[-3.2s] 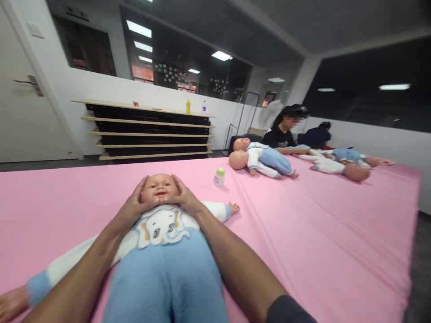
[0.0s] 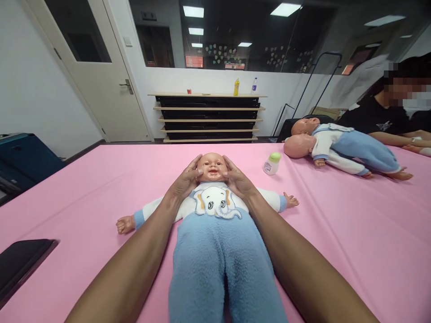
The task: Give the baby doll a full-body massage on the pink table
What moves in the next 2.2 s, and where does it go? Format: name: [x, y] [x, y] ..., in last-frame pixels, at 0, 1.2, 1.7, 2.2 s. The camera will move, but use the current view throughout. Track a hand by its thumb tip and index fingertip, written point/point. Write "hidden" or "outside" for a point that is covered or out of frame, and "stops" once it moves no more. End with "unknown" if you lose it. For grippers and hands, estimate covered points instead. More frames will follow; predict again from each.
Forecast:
left hand: [208, 173]/[203, 155] [211, 174]/[202, 156] [191, 199]/[189, 195] [176, 211]/[177, 197]
right hand: [221, 175]/[224, 156] [224, 165]/[227, 155] [246, 193]/[242, 188] [271, 193]/[271, 194]

